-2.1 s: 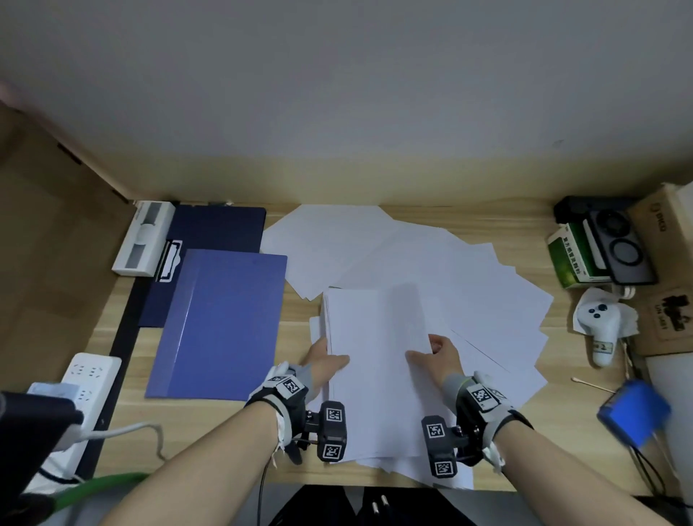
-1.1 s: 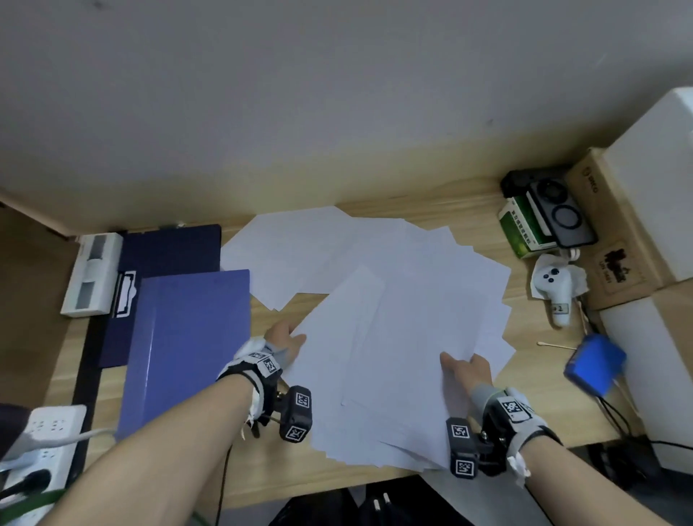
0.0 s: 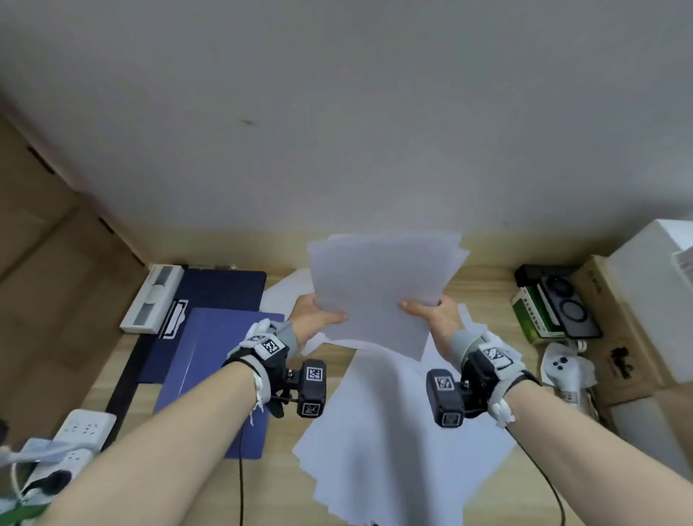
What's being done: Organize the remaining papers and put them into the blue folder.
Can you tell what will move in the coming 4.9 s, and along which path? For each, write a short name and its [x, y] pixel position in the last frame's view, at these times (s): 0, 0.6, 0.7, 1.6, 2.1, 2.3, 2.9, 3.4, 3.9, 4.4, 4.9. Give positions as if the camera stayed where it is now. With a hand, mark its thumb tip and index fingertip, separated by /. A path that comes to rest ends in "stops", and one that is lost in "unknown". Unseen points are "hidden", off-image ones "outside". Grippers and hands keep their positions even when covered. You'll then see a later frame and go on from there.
stack of white paper: [384, 291] [370, 330] [371, 332] [399, 352] [415, 378] [415, 382] [413, 384] [365, 393] [337, 392] [324, 296] [350, 316]
left hand: [348, 317]/[341, 302] [342, 331]/[335, 320] [341, 349]/[334, 339] [317, 380]/[335, 360] [347, 346]/[346, 308] [352, 345]/[347, 309] [314, 344]/[304, 334] [281, 410]/[285, 395] [293, 413]/[294, 395] [276, 328]/[275, 310] [311, 327]/[309, 310]
right hand: [398, 307]/[404, 297] [385, 328]/[392, 319] [382, 345]/[388, 339] [414, 358]/[424, 361] [433, 385]/[439, 385] [431, 389]/[438, 391] [430, 392]/[440, 394] [398, 402]/[404, 394] [361, 412]/[365, 411] [351, 321]/[357, 312] [372, 329]/[378, 314]

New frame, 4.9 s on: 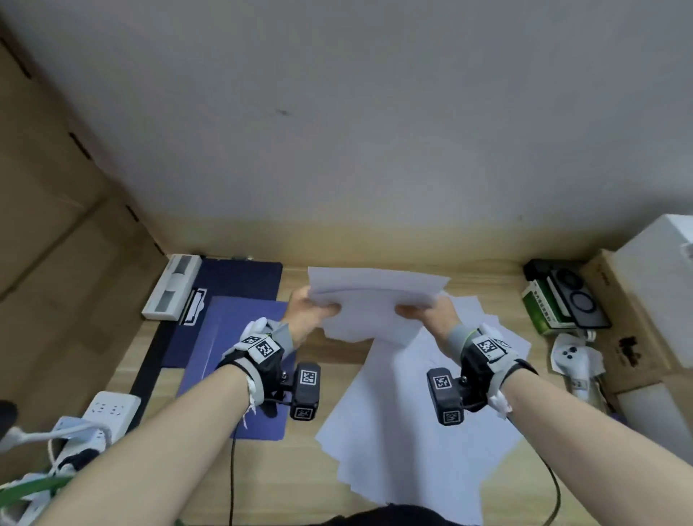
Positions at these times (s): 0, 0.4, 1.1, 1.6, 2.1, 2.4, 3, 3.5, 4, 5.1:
blue folder: [235, 352] [235, 352] [235, 352] [235, 352] [235, 352] [235, 352] [235, 352] [235, 352] [235, 352] [300, 354]
stack of white paper: [376, 302] [363, 306] [360, 317] [361, 312] [359, 323] [353, 324] [345, 285] [368, 334] [340, 373] [361, 395]
left hand: [338, 311]/[337, 295] [338, 300]/[330, 289] [331, 316]/[333, 302] [324, 311]/[327, 299] [324, 330]/[327, 321] [295, 347]/[297, 334] [309, 301]/[307, 292] [331, 351]/[331, 343] [294, 394]/[293, 387] [264, 385]/[251, 349]
right hand: [396, 314]/[401, 300] [391, 305]/[398, 295] [381, 314]/[389, 300] [378, 318]/[386, 306] [365, 333]/[374, 322] [363, 334]/[372, 331] [355, 306]/[362, 295] [376, 353]/[384, 342] [354, 378]/[362, 379] [370, 403]/[383, 408]

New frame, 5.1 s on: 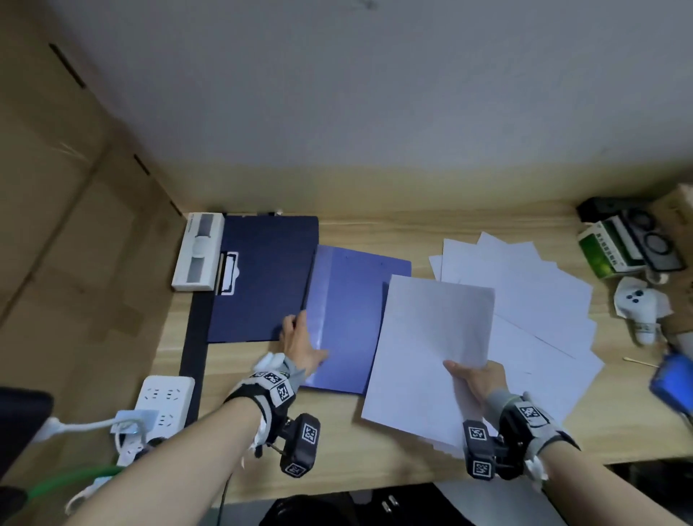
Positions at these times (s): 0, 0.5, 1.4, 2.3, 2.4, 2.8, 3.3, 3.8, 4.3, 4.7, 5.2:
blue folder: [353, 317] [369, 314] [319, 340] [310, 330] [320, 328] stops
stack of white paper: [431, 356] [451, 354] [398, 327] [392, 326] [392, 326] [395, 332] [394, 333] [395, 334] [390, 331] [384, 336] [384, 332]
left hand: [328, 355]/[304, 317] [331, 385]/[346, 331] [307, 421]/[309, 425] [307, 363]/[309, 399] [311, 368]/[309, 380] [338, 344]/[323, 344] [342, 349]/[327, 292] [346, 295]/[329, 301] [330, 289]/[327, 291] [333, 296]/[332, 294] [321, 303]/[331, 307]
right hand: [444, 364]/[457, 368] [464, 361]/[474, 362] [417, 335]/[427, 332] [407, 329]/[420, 331] [407, 329]/[421, 331] [411, 336]/[425, 338] [409, 333]/[420, 337] [410, 333]/[420, 337] [408, 331]/[418, 333] [400, 336]/[410, 339] [417, 323]/[426, 330]

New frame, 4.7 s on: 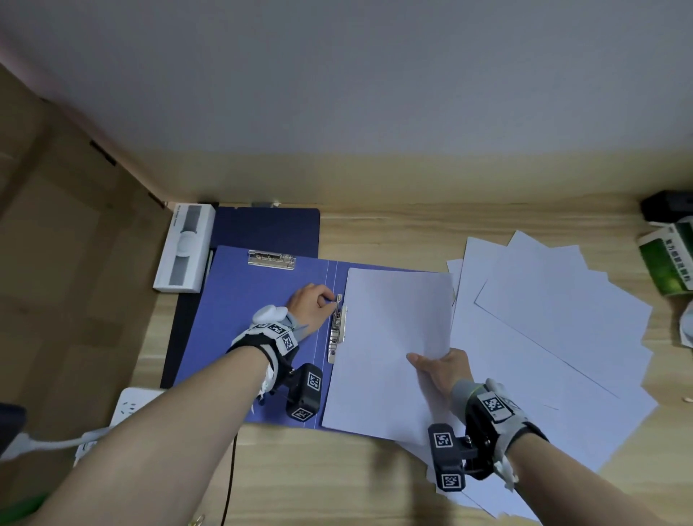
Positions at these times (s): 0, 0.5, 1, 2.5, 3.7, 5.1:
stack of white paper: [390, 351] [390, 350] [391, 348] [394, 352] [412, 353] [412, 353]
bunch of loose white sheets: [531, 363] [531, 363] [531, 363] [537, 377] [515, 373] [548, 382]
left hand: [333, 305]/[332, 302] [317, 316]/[328, 322] [330, 354]/[325, 348] [363, 338]/[361, 293] [480, 350]/[455, 334] [497, 413]/[472, 349]
right hand: [407, 357]/[419, 358] [428, 345]/[438, 354] [439, 345]/[436, 349] [493, 377]/[495, 374] [587, 337]/[613, 330] [658, 388]/[658, 385]

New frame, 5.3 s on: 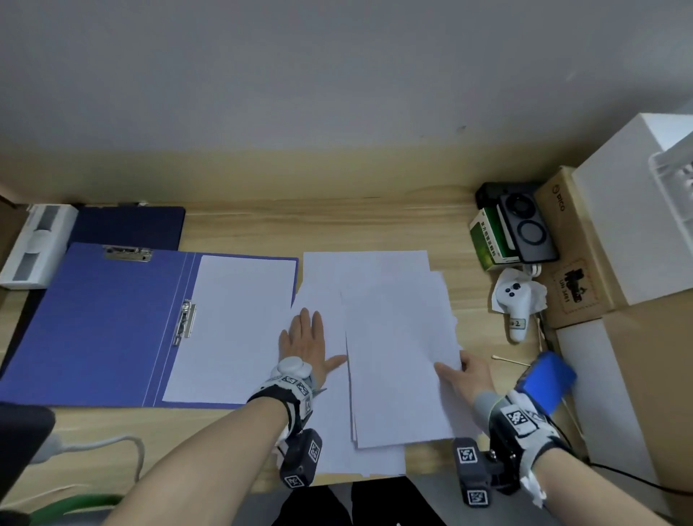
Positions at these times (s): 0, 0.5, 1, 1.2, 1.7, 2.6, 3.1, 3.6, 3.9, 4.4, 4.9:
bunch of loose white sheets: [379, 356] [368, 358] [374, 367] [372, 376] [375, 370] [361, 316] [380, 180] [373, 251] [369, 283] [365, 264] [366, 267]
left hand: [343, 353]/[313, 312] [321, 346]/[322, 319] [320, 342]/[301, 320] [304, 350]/[306, 348] [321, 367]/[302, 364] [296, 311]/[311, 305] [334, 209]/[323, 199] [343, 238]/[334, 232] [344, 271]/[332, 261] [336, 256]/[331, 241] [330, 272]/[332, 260]
right hand: [440, 366]/[442, 360] [419, 359]/[420, 361] [444, 367]/[445, 364] [414, 378]/[417, 372] [402, 367]/[410, 364] [404, 287]/[430, 272] [409, 214]/[415, 203] [397, 242]/[406, 234] [388, 274]/[399, 261] [385, 256]/[396, 241] [380, 273]/[388, 258]

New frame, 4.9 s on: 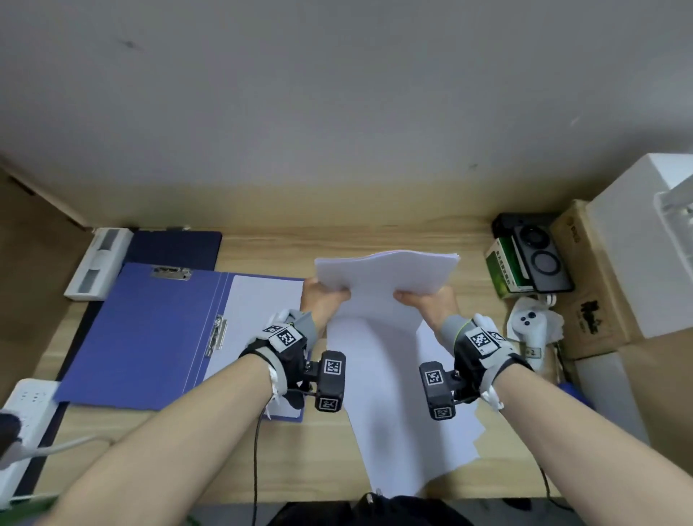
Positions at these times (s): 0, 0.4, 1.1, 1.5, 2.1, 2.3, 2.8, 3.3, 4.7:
bunch of loose white sheets: [382, 291] [382, 294] [401, 374] [373, 361] [352, 356] [347, 349] [337, 336] [342, 341] [388, 249]
left hand: [350, 295]/[351, 284] [349, 302]/[346, 298] [350, 381]/[337, 397] [335, 372]/[331, 367] [303, 362]/[297, 362] [294, 355]/[288, 353] [288, 341]/[282, 341] [286, 339]/[279, 338] [356, 250]/[345, 246]
right hand: [395, 297]/[404, 283] [393, 309]/[403, 297] [420, 377]/[433, 374] [402, 365]/[416, 348] [417, 355]/[427, 350] [412, 343]/[420, 314] [400, 306]/[399, 292] [420, 342]/[427, 320] [424, 264]/[433, 257]

